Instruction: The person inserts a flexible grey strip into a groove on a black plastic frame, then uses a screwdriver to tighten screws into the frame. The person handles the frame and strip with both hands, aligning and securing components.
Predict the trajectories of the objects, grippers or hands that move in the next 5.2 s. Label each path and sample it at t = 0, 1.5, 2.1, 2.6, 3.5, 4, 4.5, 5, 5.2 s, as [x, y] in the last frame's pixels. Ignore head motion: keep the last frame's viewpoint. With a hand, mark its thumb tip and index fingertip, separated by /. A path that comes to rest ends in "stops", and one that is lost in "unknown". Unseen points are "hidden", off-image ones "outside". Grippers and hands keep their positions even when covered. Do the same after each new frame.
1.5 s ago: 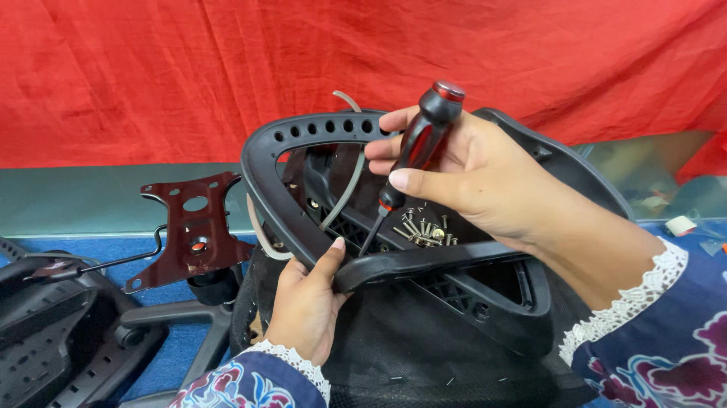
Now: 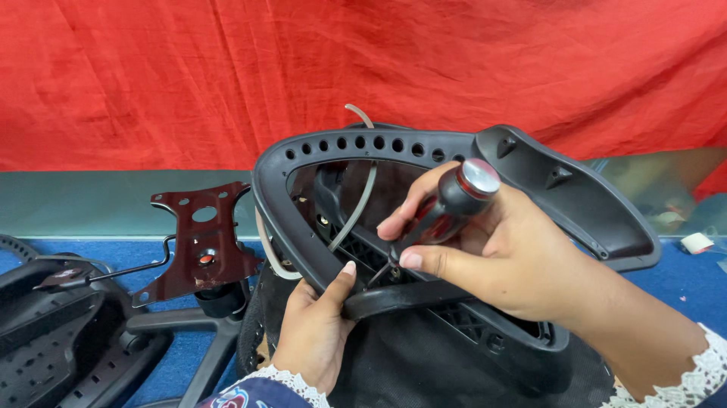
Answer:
red and black screwdriver: [434, 222] [416, 193] [419, 193] [422, 186] [444, 193] [439, 201] [422, 206] [422, 214] [437, 205]
black plastic armrest frame with a row of holes: [426, 150] [390, 144] [390, 139] [390, 139] [431, 146] [428, 148] [413, 145] [428, 146] [428, 149]
left hand: [346, 266]/[354, 267] [347, 265]/[355, 265] [347, 267]/[355, 264] [346, 266]/[354, 266] [349, 266]/[356, 268] [331, 238]/[343, 260] [325, 243]/[346, 263] stops
right hand: [413, 256]/[411, 214] [381, 228]/[386, 174] [392, 222]/[388, 173] [404, 214]/[399, 168] [403, 217]/[420, 192] [416, 227]/[403, 213] [394, 245]/[407, 181] [391, 255]/[396, 225] [393, 233]/[431, 209]

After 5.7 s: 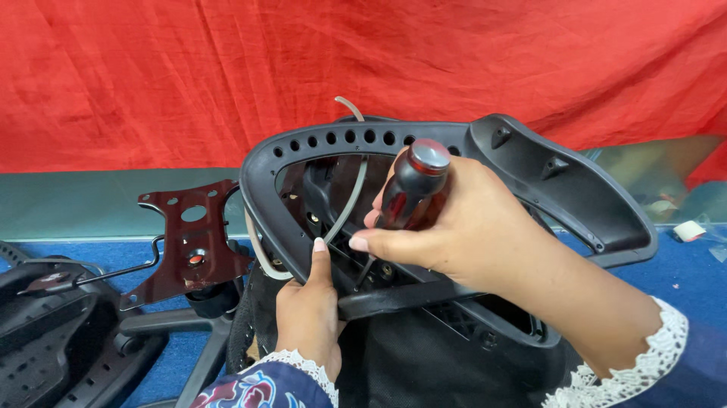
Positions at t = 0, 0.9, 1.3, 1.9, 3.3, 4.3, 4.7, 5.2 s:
red and black screwdriver: [403, 204] [419, 189] [408, 186] [409, 187] [419, 188] [416, 208] [416, 188] [406, 193]
right hand: [366, 247]/[385, 220] [386, 217]/[385, 177] [390, 231]/[372, 184] [368, 226]/[360, 171] [378, 227]/[402, 213] [400, 256]/[384, 226] [382, 232]/[396, 208] [388, 247]/[380, 210]

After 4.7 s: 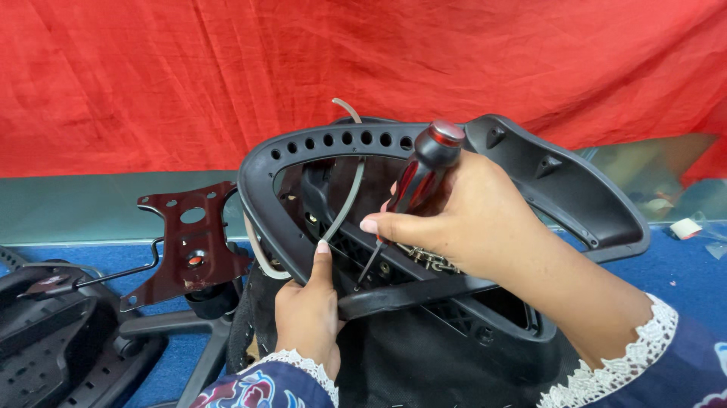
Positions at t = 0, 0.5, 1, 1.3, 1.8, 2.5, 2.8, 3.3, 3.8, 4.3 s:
red and black screwdriver: [411, 189] [400, 195] [455, 164] [460, 180] [460, 192] [446, 199] [443, 197] [415, 196] [390, 191] [405, 190]
black plastic armrest frame with a row of holes: [409, 139] [398, 137] [416, 143] [413, 145] [413, 144] [412, 146] [412, 145] [407, 137] [382, 140] [397, 144]
right hand: [378, 234]/[392, 209] [384, 248]/[375, 211] [404, 175]/[427, 188] [425, 177]/[439, 182] [421, 190]/[436, 191] [411, 206]/[440, 212] [404, 211]/[436, 211] [391, 246]/[393, 205] [389, 230]/[367, 198] [376, 227]/[388, 172]

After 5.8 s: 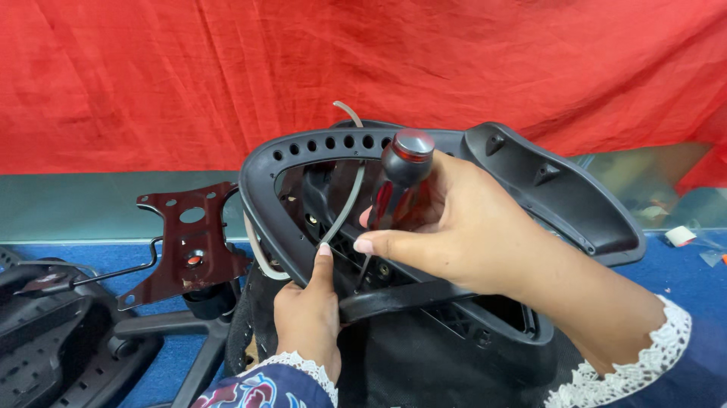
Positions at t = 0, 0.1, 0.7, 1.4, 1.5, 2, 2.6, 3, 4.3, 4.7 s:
red and black screwdriver: [392, 197] [396, 190] [407, 192] [422, 204] [427, 196] [420, 196] [408, 186] [407, 187] [408, 194] [464, 161]
black plastic armrest frame with a row of holes: [379, 141] [392, 142] [408, 139] [413, 144] [414, 147] [416, 146] [402, 142] [401, 142] [401, 145] [415, 147]
left hand: [322, 247]/[337, 262] [322, 248]/[336, 265] [320, 246]/[335, 264] [322, 247]/[338, 268] [321, 248]/[339, 270] [323, 251]/[339, 281] stops
right hand: [369, 243]/[373, 192] [367, 231]/[375, 179] [383, 240]/[388, 216] [383, 248]/[406, 225] [384, 230]/[421, 218] [385, 233]/[399, 216] [379, 221]/[382, 196] [396, 220]/[381, 179] [383, 235]/[387, 207] [423, 161]/[439, 179]

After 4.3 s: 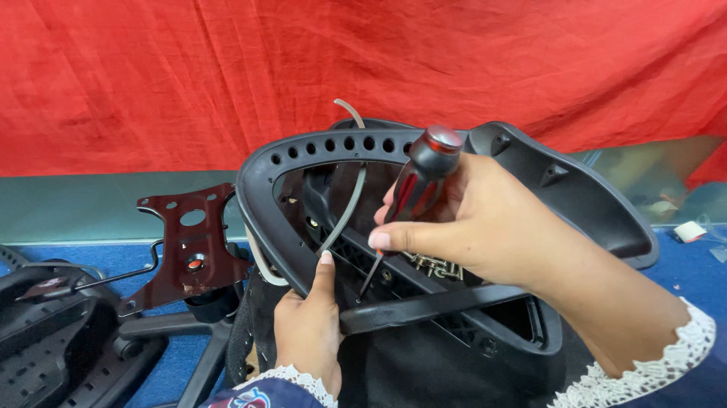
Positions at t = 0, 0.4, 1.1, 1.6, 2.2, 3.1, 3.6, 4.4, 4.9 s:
red and black screwdriver: [410, 197] [467, 163] [481, 161] [442, 201] [440, 201] [399, 202] [421, 189] [403, 217] [417, 199]
black plastic armrest frame with a row of holes: [403, 145] [417, 147] [418, 149] [420, 150] [418, 149] [399, 144] [417, 150] stops
right hand: [384, 240]/[388, 210] [425, 163]/[442, 181] [448, 156]/[458, 171] [399, 210]/[427, 218] [396, 218]/[424, 221] [370, 245]/[372, 217] [388, 212]/[403, 203] [398, 264]/[378, 228] [383, 235]/[394, 200]

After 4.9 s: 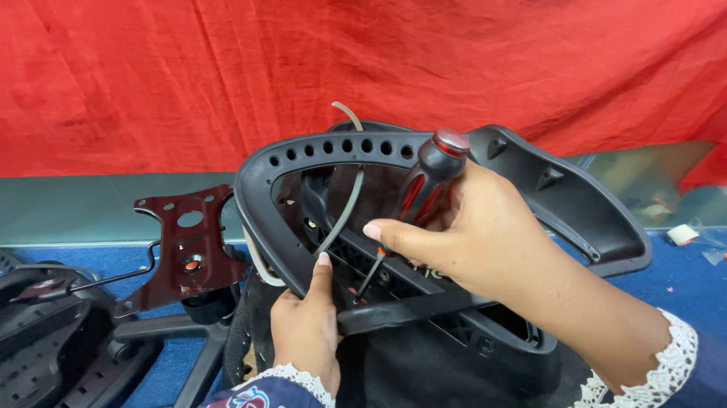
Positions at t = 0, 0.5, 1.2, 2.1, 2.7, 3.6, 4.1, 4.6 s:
red and black screwdriver: [417, 199] [409, 215] [410, 195] [430, 195] [450, 207] [438, 271] hidden hidden
left hand: [323, 256]/[340, 278] [322, 253]/[340, 273] [321, 251]/[339, 273] [320, 255]/[339, 279] [318, 252]/[338, 275] [316, 253]/[331, 260] [320, 257]/[318, 270] [303, 258]/[315, 264]
right hand: [383, 235]/[394, 200] [394, 265]/[380, 241] [393, 240]/[374, 205] [378, 213]/[408, 225] [444, 200]/[436, 196] [453, 290]/[440, 264] [412, 232]/[408, 225] [412, 237]/[410, 236]

